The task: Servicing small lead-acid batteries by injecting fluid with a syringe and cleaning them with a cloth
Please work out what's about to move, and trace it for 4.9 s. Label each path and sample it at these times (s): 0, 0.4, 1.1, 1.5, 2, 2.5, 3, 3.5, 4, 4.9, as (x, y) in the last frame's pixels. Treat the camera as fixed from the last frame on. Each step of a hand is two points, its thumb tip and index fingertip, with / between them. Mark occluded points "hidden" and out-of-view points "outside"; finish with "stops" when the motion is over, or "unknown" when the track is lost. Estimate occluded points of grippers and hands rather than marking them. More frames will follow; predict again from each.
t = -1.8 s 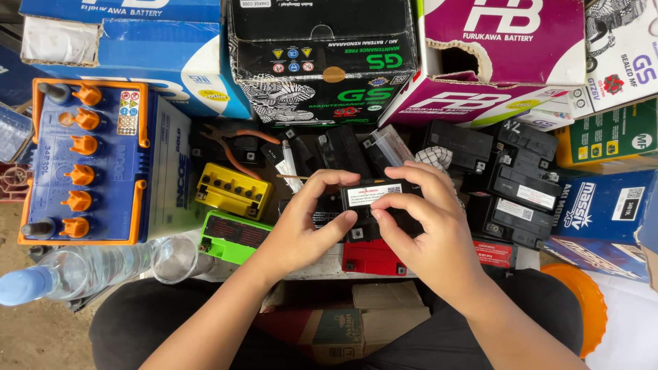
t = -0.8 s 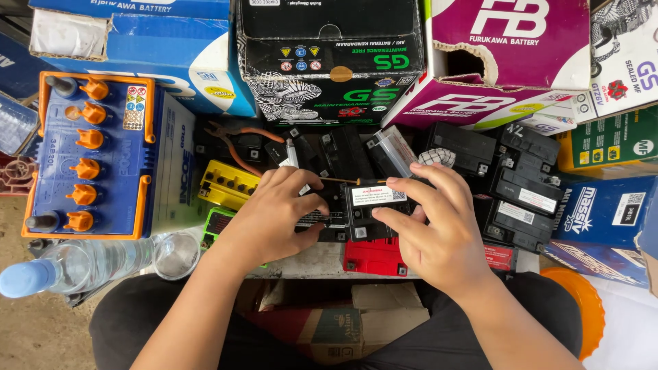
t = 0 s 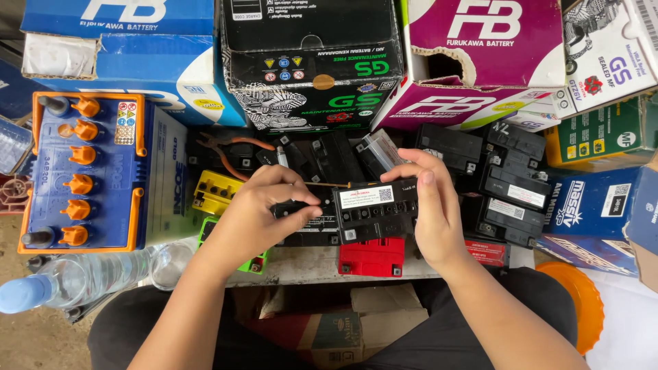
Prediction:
left hand: (316, 213)/(317, 203) (372, 223)/(370, 211) (375, 216)/(374, 205) (360, 212)/(367, 199) (355, 212)/(361, 194) (356, 212)/(360, 193) (313, 206)/(321, 199) (320, 236)/(317, 223) (328, 216)/(328, 208) (349, 253)/(366, 228)
right hand: (431, 173)/(402, 152) (423, 172)/(398, 153) (416, 173)/(393, 156) (418, 186)/(399, 169) (411, 207)/(373, 216) (414, 204)/(376, 213) (417, 203)/(379, 216) (428, 198)/(408, 190) (409, 206)/(402, 206) (364, 234)/(367, 229)

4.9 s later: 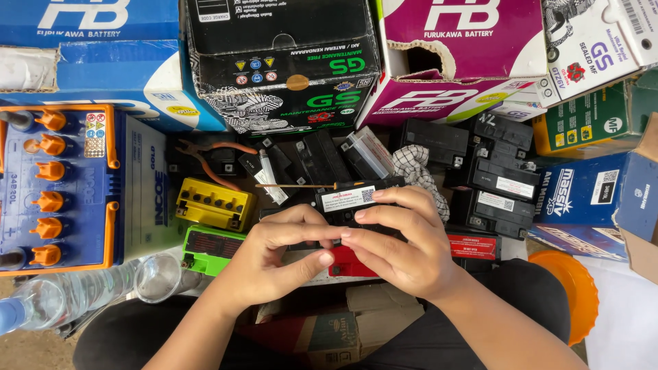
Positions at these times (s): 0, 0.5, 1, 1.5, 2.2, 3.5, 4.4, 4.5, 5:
left hand: (332, 257)/(348, 231) (317, 240)/(335, 215) (293, 193)/(300, 187) (326, 228)/(330, 191) stops
right hand: (346, 237)/(349, 232) (355, 212)/(361, 213) (375, 209)/(367, 204) (377, 213)/(372, 203) (380, 210)/(372, 204) (379, 213)/(379, 205) (379, 215)/(373, 206) (380, 213)/(372, 206) (381, 217)/(380, 205)

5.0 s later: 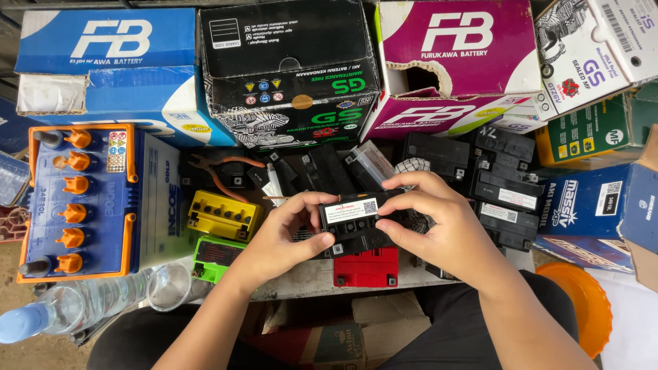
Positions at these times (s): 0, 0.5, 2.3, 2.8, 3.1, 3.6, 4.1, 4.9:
left hand: (332, 237)/(336, 201) (332, 237)/(335, 202) (333, 237)/(334, 198) (331, 235)/(332, 196) (331, 237)/(332, 197) (330, 233)/(335, 200) (302, 219)/(304, 194) (305, 223)/(308, 216)
right hand: (382, 226)/(382, 215) (400, 216)/(389, 215) unknown

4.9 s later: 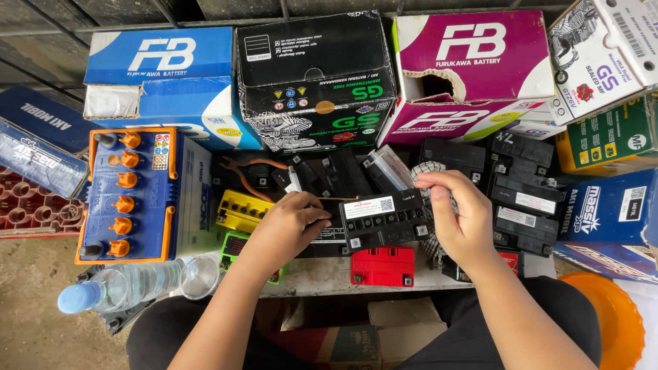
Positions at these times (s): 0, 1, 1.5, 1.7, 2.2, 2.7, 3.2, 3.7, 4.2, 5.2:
black battery cap strip: hidden hidden hidden hidden (325, 214) (354, 212) (398, 209) (384, 211) (382, 217) (383, 220)
left hand: (324, 223)/(326, 217) (328, 215)/(329, 210) (335, 220)/(326, 222) (341, 226)/(328, 224) (306, 222)/(330, 210) (265, 192)/(291, 175) (354, 215)/(358, 200) (352, 221)/(352, 205) (352, 226)/(358, 214) (354, 224)/(357, 189)
right hand: (439, 185)/(421, 179) (433, 187)/(418, 180) (430, 185)/(416, 178) (430, 185)/(416, 179) (430, 186)/(416, 180) (433, 184)/(420, 176) (406, 218)/(420, 183) (415, 203)/(411, 195) (413, 208)/(408, 201) (407, 211)/(400, 180)

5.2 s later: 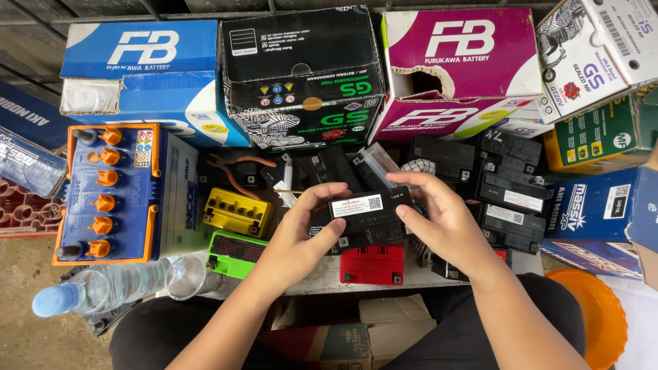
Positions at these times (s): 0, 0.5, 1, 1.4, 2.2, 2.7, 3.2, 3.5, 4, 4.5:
checkered cloth: (419, 190) (419, 190) (419, 190) (419, 190) (424, 204) (516, 178) (423, 219) (351, 214) (354, 210) (399, 225)
left hand: (342, 223)/(345, 188) (337, 221)/(345, 191) (349, 219)/(354, 193) (355, 218)/(358, 194) (352, 219)/(355, 193) (349, 216)/(358, 193) (345, 226)/(360, 193) (340, 226)/(354, 191) (336, 226)/(353, 174) (357, 223)/(362, 192)
right hand: (396, 210)/(389, 178) (395, 208)/(389, 176) (395, 209)/(393, 169) (394, 210)/(393, 164) (426, 200)/(418, 182) (560, 188)/(570, 171) (439, 230)/(469, 209) (364, 231)/(349, 206) (368, 239)/(357, 205) (400, 213)/(412, 194)

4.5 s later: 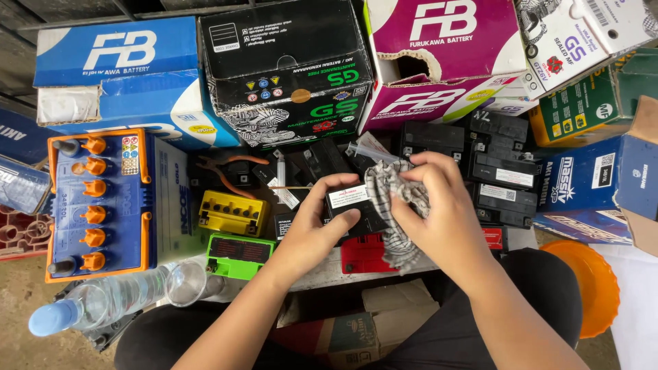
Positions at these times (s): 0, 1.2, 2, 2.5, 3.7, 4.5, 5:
checkered cloth: (396, 211) (409, 251) (360, 250) (405, 259) (410, 238) stops
clear plastic syringe: (376, 154) (376, 154) (376, 154) (376, 154) (376, 154) (355, 150) (339, 160)
left hand: (354, 213)/(357, 182) (350, 213)/(356, 185) (351, 211)/(356, 185) (352, 210)/(354, 184) (341, 146)/(352, 129) (339, 162)/(345, 149) (325, 176)/(330, 160)
right hand: (396, 199)/(406, 179) (375, 252)/(358, 228) (363, 263)/(364, 224) (407, 227)/(422, 253) (399, 196)/(392, 173) stops

